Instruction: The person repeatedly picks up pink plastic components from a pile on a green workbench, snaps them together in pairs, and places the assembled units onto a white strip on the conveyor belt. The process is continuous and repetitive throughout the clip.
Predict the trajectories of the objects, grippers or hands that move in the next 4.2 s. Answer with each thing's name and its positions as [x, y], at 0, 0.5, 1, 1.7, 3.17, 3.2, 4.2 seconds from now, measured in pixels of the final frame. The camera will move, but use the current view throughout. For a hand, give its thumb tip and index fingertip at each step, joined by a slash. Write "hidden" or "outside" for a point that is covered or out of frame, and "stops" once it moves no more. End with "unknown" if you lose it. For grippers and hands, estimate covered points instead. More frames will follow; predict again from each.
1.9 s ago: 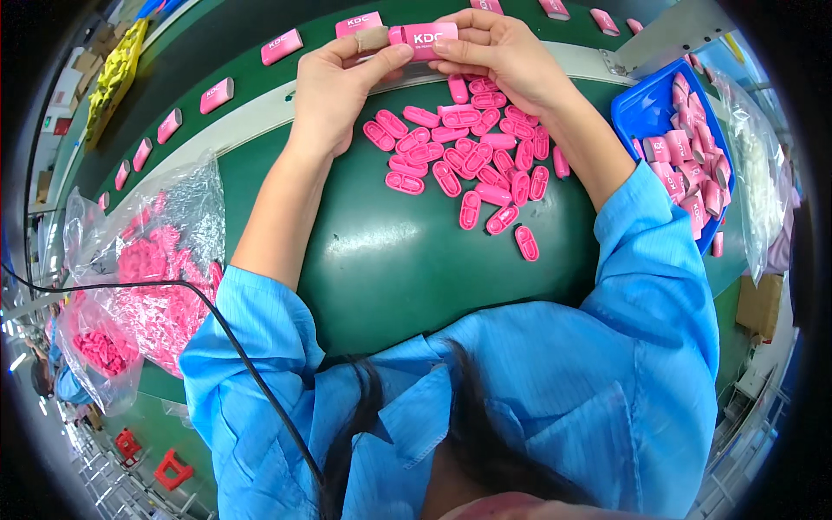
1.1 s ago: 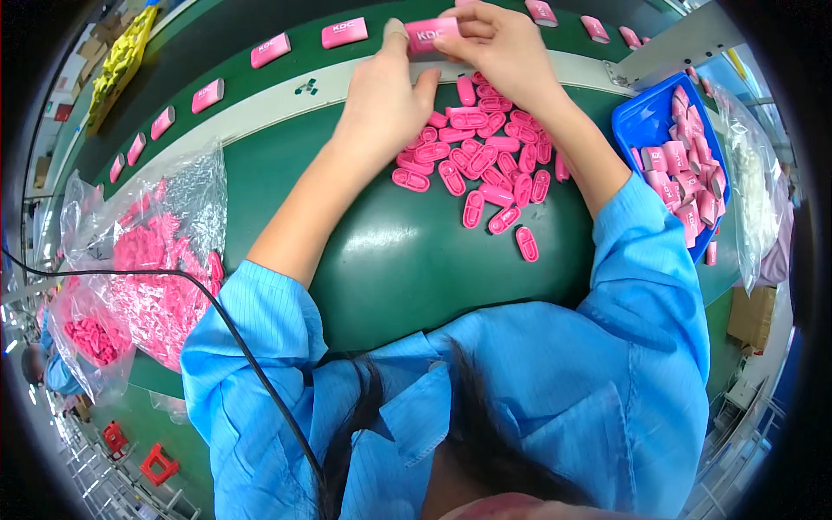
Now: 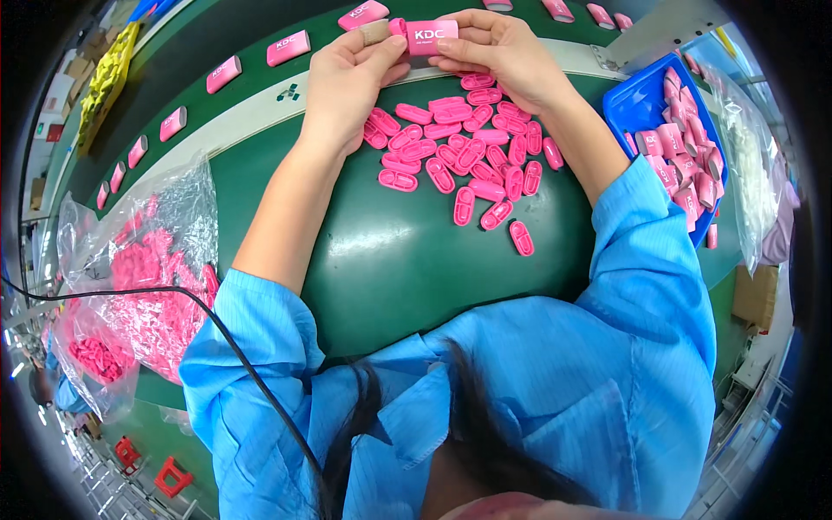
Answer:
pink KDC shell: [432, 36] [425, 35] [404, 7] [250, 69] stops
pink KDC shell: hidden hidden hidden [453, 2] [413, 12] [414, 10] [327, 31]
left hand: [403, 39]/[404, 29] [407, 56]/[400, 35] [357, 41]/[355, 23] [411, 51]/[406, 33] [383, 62]/[367, 35] [384, 66]/[370, 44] [387, 46]/[379, 24]
right hand: [441, 42]/[430, 31] [441, 43]/[437, 25] [415, 3]/[413, 1] [448, 4]/outside [421, 6]/[425, 5] [422, 1]/outside [431, 44]/[424, 34]

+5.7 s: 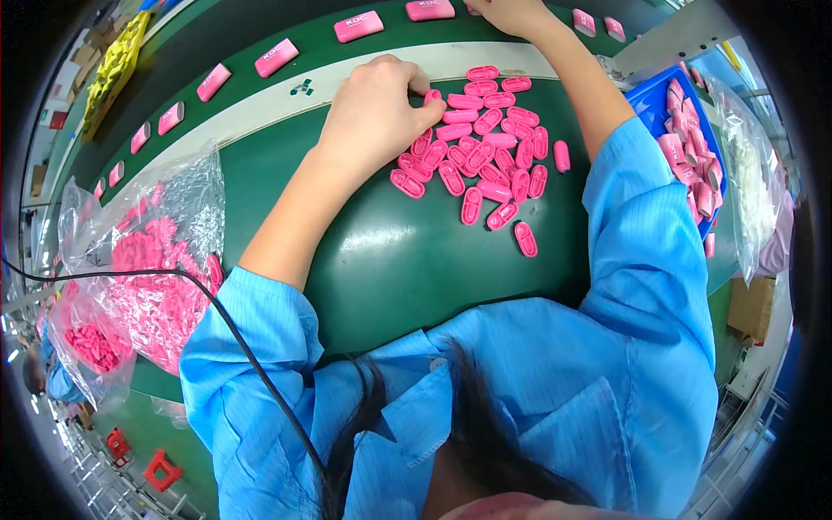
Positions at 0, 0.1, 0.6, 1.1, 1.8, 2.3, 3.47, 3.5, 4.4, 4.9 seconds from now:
pink KDC shell: hidden [475, 13] [444, 46] [442, 43] [429, 45] [411, 11] [234, 75] stops
pink KDC shell: hidden hidden hidden hidden hidden hidden [440, 42] [439, 42] [434, 48] [351, 34]
pink oval cap: [432, 100] [419, 86] [406, 44] [405, 36] hidden hidden hidden hidden hidden hidden
left hand: [434, 100]/[416, 84] [433, 90]/[416, 70] [402, 51]/[401, 30] [407, 47]/[406, 25] [416, 70]/[403, 38] [461, 94]/[460, 79] [396, 45]/[399, 32] [393, 44]/[396, 30] [417, 74]/[397, 38] [396, 140]/[396, 119]
right hand: outside [473, 1]/outside [445, 53]/[437, 43] [447, 49]/[436, 38] [446, 54]/[447, 27] outside [442, 46]/[439, 37] [440, 50]/[438, 42] [439, 51]/[437, 40] outside

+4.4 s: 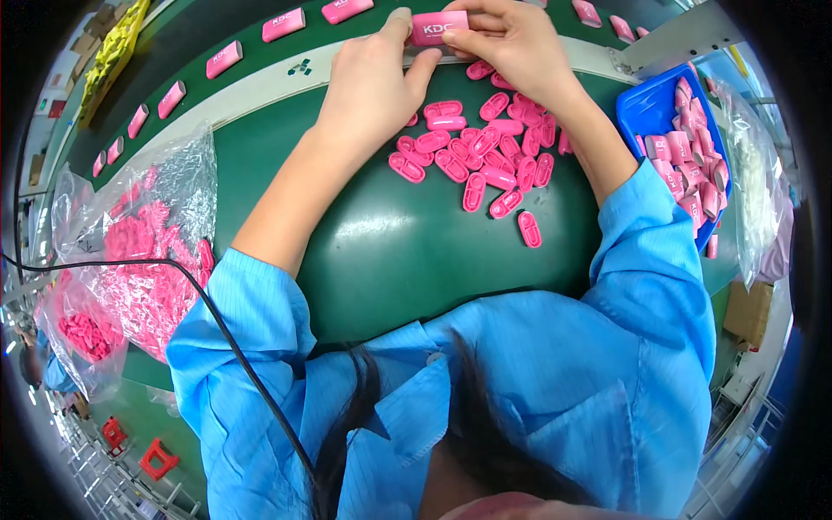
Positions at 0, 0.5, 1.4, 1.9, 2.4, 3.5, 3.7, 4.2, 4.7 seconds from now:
pink KDC shell: [439, 27] [352, 12] stops
pink KDC shell: hidden outside [434, 22] [426, 24] [428, 23] outside stops
pink KDC shell: hidden hidden hidden hidden hidden outside [433, 28] [432, 28] [413, 10]
pink oval cap: [396, 118] [397, 120] [403, 19] hidden hidden hidden hidden hidden hidden
pink oval cap: hidden hidden hidden hidden hidden [415, 52] [391, 24] [403, 25] hidden
left hand: [420, 56]/[400, 19] [396, 123]/[397, 102] [402, 31]/[399, 12] [405, 45]/[391, 27] [404, 32]/[410, 23] [412, 63]/[405, 45] [399, 39]/[398, 28] [411, 34]/[407, 21] [391, 34]/[380, 4]
right hand: [445, 32]/[443, 22] outside [443, 27]/[433, 13] [436, 36]/[433, 16] [442, 30]/[430, 13] outside [436, 33]/[431, 25] [442, 32]/[440, 23] [427, 13]/[421, 8]

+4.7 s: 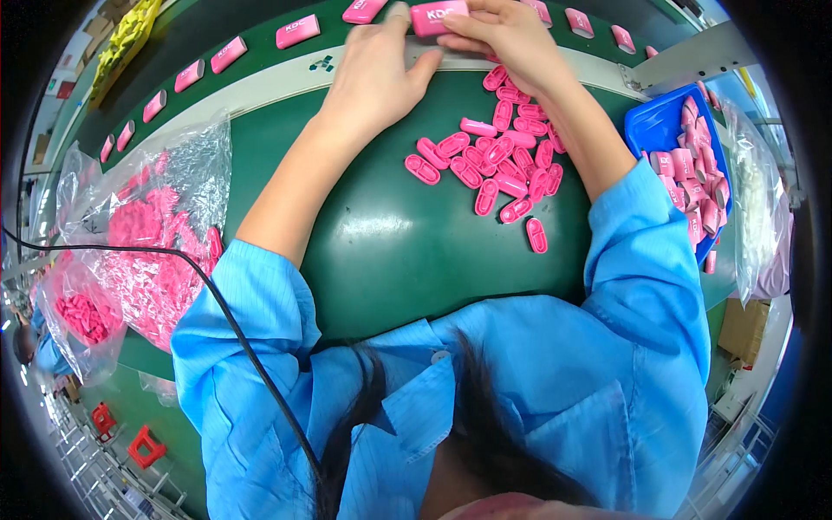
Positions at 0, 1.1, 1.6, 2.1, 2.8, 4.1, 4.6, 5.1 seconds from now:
pink KDC shell: [438, 17] [227, 53] stops
pink KDC shell: hidden [466, 10] [453, 32] [450, 37] hidden hidden hidden [302, 7]
pink KDC shell: hidden hidden hidden hidden [451, 3] [451, 37] [442, 34] [382, 2]
pink oval cap: hidden hidden hidden hidden [401, 25] [419, 33] hidden hidden
left hand: [416, 38]/[406, 8] [426, 49]/[424, 37] [415, 36]/[418, 22] [430, 47]/[418, 21] [400, 28]/[387, 28] [424, 47]/[413, 26] [421, 47]/[414, 20] [391, 27]/[387, 6]
right hand: [450, 20]/[444, 15] [462, 18]/[453, 7] [456, 40]/[447, 29] [454, 45]/[444, 30] outside [454, 42]/[445, 27] [452, 44]/[449, 19] [386, 9]/[394, 7]

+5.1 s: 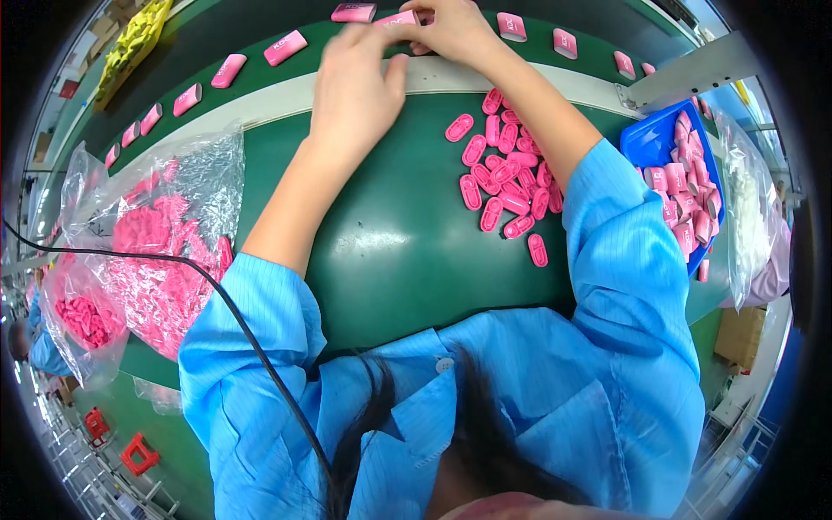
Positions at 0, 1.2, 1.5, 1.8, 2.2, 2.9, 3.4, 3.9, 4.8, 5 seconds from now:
pink KDC shell: [398, 22] [227, 80] stops
pink KDC shell: hidden [466, 65] [461, 65] [444, 42] [410, 28] [331, 45] stops
pink KDC shell: hidden hidden hidden hidden hidden [489, 37] [480, 48] [466, 60] [352, 46] [352, 46]
pink KDC shell: hidden hidden hidden hidden hidden hidden hidden [462, 26] [432, 30] [460, 27]
pink oval cap: hidden hidden hidden hidden hidden [451, 102] [420, 48] [427, 49] hidden hidden
left hand: [405, 47]/[401, 26] [437, 69]/[427, 51] [432, 72]/[421, 49] [447, 75]/[406, 25] [396, 51]/[394, 26] [451, 111]/[451, 85] [420, 49]/[426, 46] [434, 62]/[426, 44] [472, 130]/[502, 128] [465, 125]/[483, 107]
right hand: [397, 28]/[404, 26] [466, 66]/[456, 51] [465, 69]/[454, 54] [448, 43]/[440, 32] [411, 28]/[412, 26] [474, 31]/[472, 24] [469, 49]/[459, 43] [464, 59]/[459, 45] [424, 11]/[439, 7] [454, 22]/[467, 15]

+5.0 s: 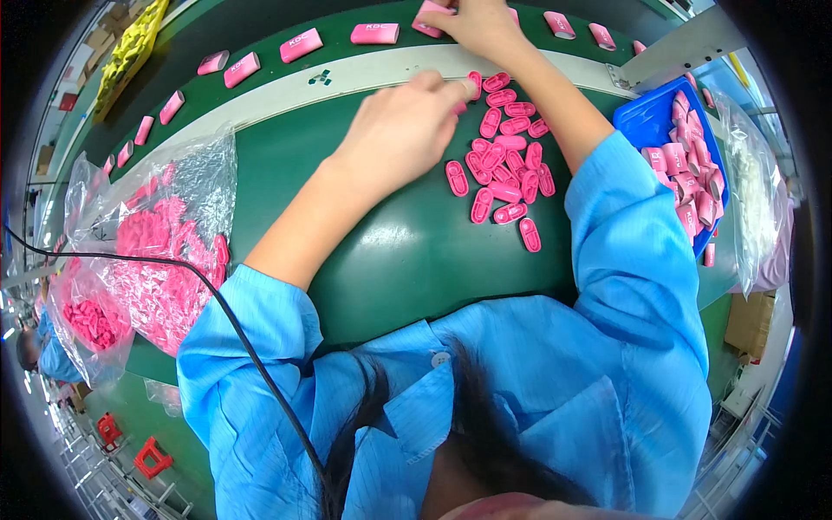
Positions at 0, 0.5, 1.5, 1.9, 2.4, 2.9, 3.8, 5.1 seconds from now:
pink KDC shell: [433, 17] [432, 50] [394, 20] [386, 30] stops
pink KDC shell: hidden hidden hidden [458, 24] [442, 48] [437, 32] [433, 44] [363, 27]
pink oval cap: hidden hidden hidden hidden [411, 62] [378, 39] hidden hidden
left hand: [446, 113]/[463, 94] [402, 53]/[394, 34] [407, 59]/[429, 42] [457, 91]/[472, 76] [417, 67]/[413, 47] [380, 39]/[381, 31] [410, 72]/[405, 43] [405, 49]/[400, 28]
right hand: [429, 13]/[443, 4] [434, 52]/[432, 48] [408, 16]/[413, 12] [450, 20]/[461, 11] [446, 49]/[445, 37] [445, 32]/[438, 28] [442, 47]/[442, 39] [446, 50]/[440, 41]

